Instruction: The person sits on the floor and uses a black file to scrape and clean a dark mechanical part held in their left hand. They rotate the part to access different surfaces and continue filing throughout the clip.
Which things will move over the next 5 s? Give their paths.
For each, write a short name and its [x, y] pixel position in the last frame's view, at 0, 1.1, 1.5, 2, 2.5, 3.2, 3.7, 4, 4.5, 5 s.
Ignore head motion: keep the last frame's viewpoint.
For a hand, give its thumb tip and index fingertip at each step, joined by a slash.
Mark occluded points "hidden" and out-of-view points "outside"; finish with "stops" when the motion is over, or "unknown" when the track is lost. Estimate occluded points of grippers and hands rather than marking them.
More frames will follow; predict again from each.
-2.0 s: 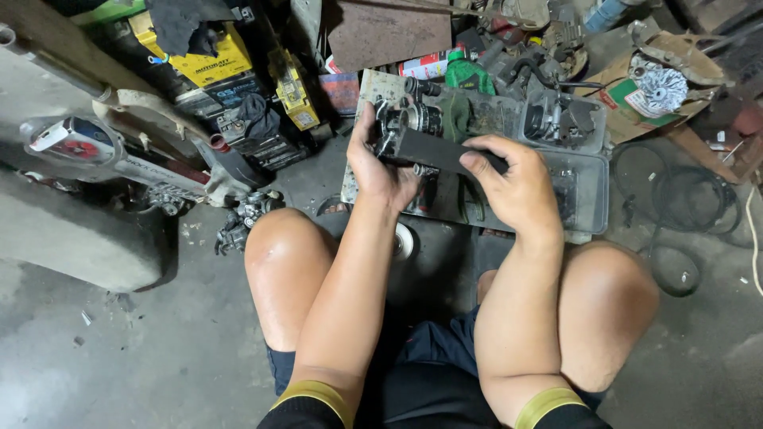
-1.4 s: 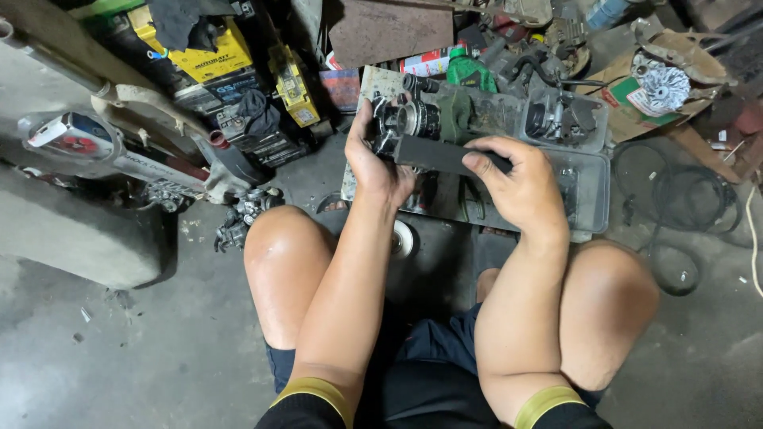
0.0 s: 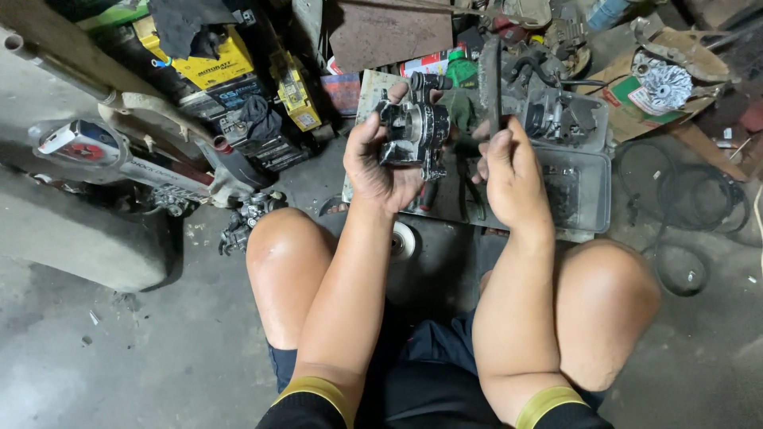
black metal brake caliper: [412, 129] [403, 132] [401, 131] [393, 128] [393, 126] [404, 127] [408, 137] [419, 130] [412, 143] [410, 142]
black-handled wire brush (file): [491, 95] [453, 133] [440, 133] [438, 139] [432, 128] [486, 101] [478, 122] [491, 119] [466, 129] [439, 151]
left hand: [372, 108]/[402, 83] [360, 97]/[383, 116] [359, 96]/[381, 110] [356, 91]/[372, 101] [354, 94]/[373, 98] [357, 101]/[374, 124] [364, 113]/[392, 99] [374, 104]/[404, 92] [372, 100]/[422, 98] [383, 101]/[410, 116]
right hand: [507, 128]/[476, 137] [448, 160]/[453, 115] [438, 160]/[442, 115] [439, 162]/[440, 118] [435, 151]/[438, 109] [481, 136]/[502, 84] [432, 160]/[456, 125] [442, 148]/[463, 127] [483, 144]/[467, 152] [432, 166]/[449, 163]

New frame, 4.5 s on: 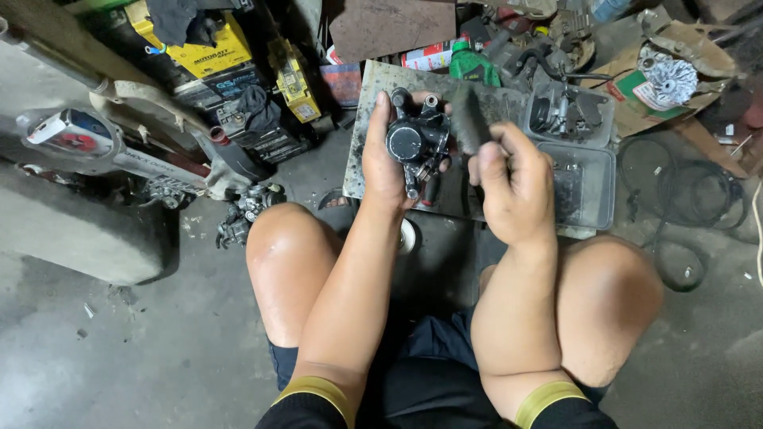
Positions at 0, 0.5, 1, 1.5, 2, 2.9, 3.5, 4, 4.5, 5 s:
black-handled wire brush (file): [472, 125] [443, 148] [445, 140] [445, 143] [458, 126] [442, 131] [432, 145] [441, 139] [438, 151] [447, 140]
left hand: [374, 93]/[426, 91] [385, 95]/[414, 110] [384, 98]/[409, 110] [378, 96]/[406, 104] [379, 101]/[411, 113] [376, 101]/[407, 114] [374, 100]/[408, 111] [379, 104]/[411, 121] stops
right hand: [490, 143]/[472, 150] [436, 163]/[453, 160] [440, 149]/[451, 158] [437, 158]/[451, 162] [453, 133]/[461, 148] [440, 142]/[450, 164] [429, 158]/[440, 179] [437, 146]/[449, 172] [439, 159]/[450, 178] [440, 151]/[447, 161]

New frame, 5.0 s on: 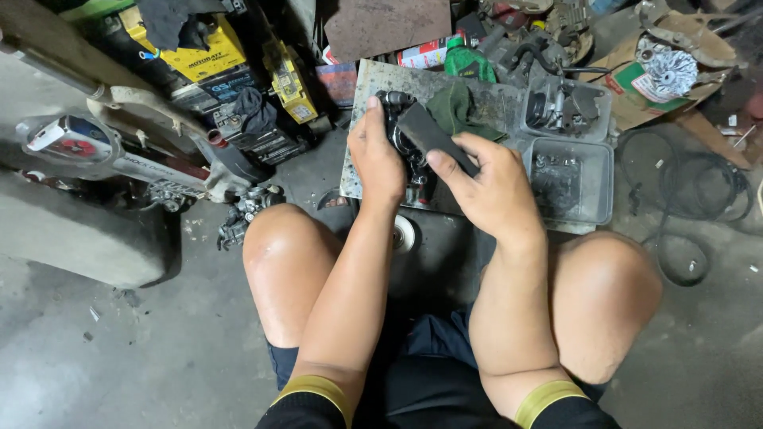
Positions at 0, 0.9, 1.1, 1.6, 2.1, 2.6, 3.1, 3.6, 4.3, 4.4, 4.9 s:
black metal brake caliper: [402, 137] [403, 138] [404, 139] [410, 144] [413, 148] [416, 151] [416, 147] [417, 144] stops
black-handled wire brush (file): [436, 139] [436, 149] [436, 148] [439, 138] [438, 146] [441, 146] [443, 137] [446, 134] [480, 150] [483, 150] [471, 150]
left hand: [373, 96]/[405, 121] [375, 100]/[404, 128] [375, 102]/[403, 127] [387, 105]/[408, 140] [390, 105]/[407, 146] [395, 107]/[413, 148] [391, 112]/[412, 150] [390, 112]/[415, 142] [378, 109]/[411, 120] stops
right hand: [430, 151]/[438, 160] [437, 159]/[443, 163] [440, 158]/[446, 161] [435, 151]/[438, 152] [439, 155]/[445, 159] [442, 156]/[447, 160] [440, 148]/[444, 155] [448, 146]/[451, 180] [507, 135]/[465, 159] [516, 135]/[466, 163] [497, 139]/[456, 170]

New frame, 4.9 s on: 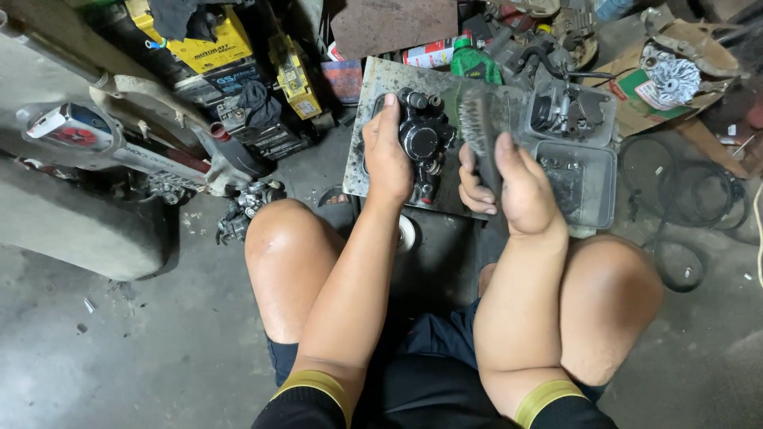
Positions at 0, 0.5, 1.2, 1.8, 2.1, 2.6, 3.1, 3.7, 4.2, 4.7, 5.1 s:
black-handled wire brush (file): [483, 145] [438, 142] [451, 139] [453, 128] [447, 131] [450, 127] [461, 125] [464, 121] [459, 119] [463, 132] [467, 128]
left hand: [387, 100]/[420, 110] [380, 97]/[410, 110] [393, 95]/[421, 110] [388, 98]/[413, 108] [382, 98]/[410, 111] [388, 99]/[414, 111] [394, 97]/[421, 113] [410, 103]/[422, 89] [401, 96]/[430, 80] [391, 79]/[434, 107] [396, 84]/[437, 112]
right hand: [510, 134]/[466, 165] [446, 148]/[447, 169] [455, 143]/[459, 155] [455, 139]/[459, 151] [449, 141]/[456, 152] [451, 138]/[458, 153] [474, 132]/[465, 154] [478, 127]/[469, 152] [483, 124]/[454, 159] [473, 132]/[470, 137] [475, 127]/[469, 129]

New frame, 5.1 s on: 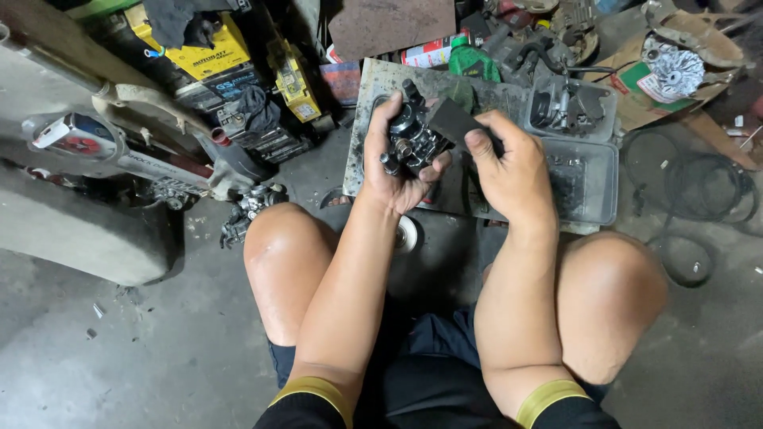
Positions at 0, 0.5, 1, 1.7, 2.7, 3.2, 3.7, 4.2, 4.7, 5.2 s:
black metal brake caliper: [412, 131] [409, 131] [417, 135] [415, 133] [417, 136] [414, 135] [419, 139] [422, 137] [431, 145] [431, 149]
left hand: [389, 85]/[431, 112] [389, 90]/[432, 99] [398, 94]/[439, 111] [392, 88]/[428, 117] [397, 97]/[436, 110] [396, 94]/[436, 104] [404, 98]/[435, 106] [406, 95]/[439, 105] [418, 103]/[449, 126] [417, 102]/[448, 127]
right hand: [470, 127]/[465, 129] [469, 127]/[462, 128] [465, 127]/[462, 122] [478, 121]/[470, 123] [462, 131]/[458, 132] [469, 132]/[468, 137] [465, 133]/[461, 135] [487, 131]/[481, 138] [468, 133]/[473, 127] [461, 130]/[468, 125]

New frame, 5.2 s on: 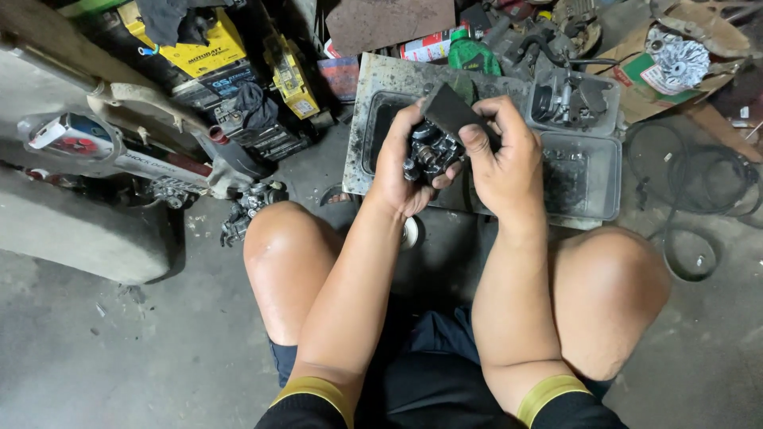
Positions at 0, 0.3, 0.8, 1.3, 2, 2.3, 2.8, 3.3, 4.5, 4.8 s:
black metal brake caliper: [432, 143] [427, 137] [422, 135] [423, 137] [427, 142] [430, 138] [417, 139] [418, 141] [415, 129] [396, 127]
black-handled wire brush (file): [457, 116] [465, 131] [462, 139] [462, 142] [467, 150] [489, 126] [543, 99] [506, 95] [476, 91] [425, 105]
left hand: [417, 94]/[449, 120] [413, 95]/[449, 120] [409, 89]/[449, 102] [411, 95]/[451, 103] [418, 102]/[452, 109] [412, 98]/[451, 104] [377, 101]/[455, 114] [384, 99]/[456, 114] [376, 91]/[419, 89] [360, 95]/[396, 84]
right hand: [461, 123]/[469, 118] [473, 133]/[471, 129] [475, 136]/[480, 131] [478, 118]/[484, 147] [480, 125]/[487, 156] [514, 107]/[495, 128] [562, 103]/[519, 101] [447, 150]/[492, 103] [478, 144]/[500, 75] [439, 162]/[434, 95]

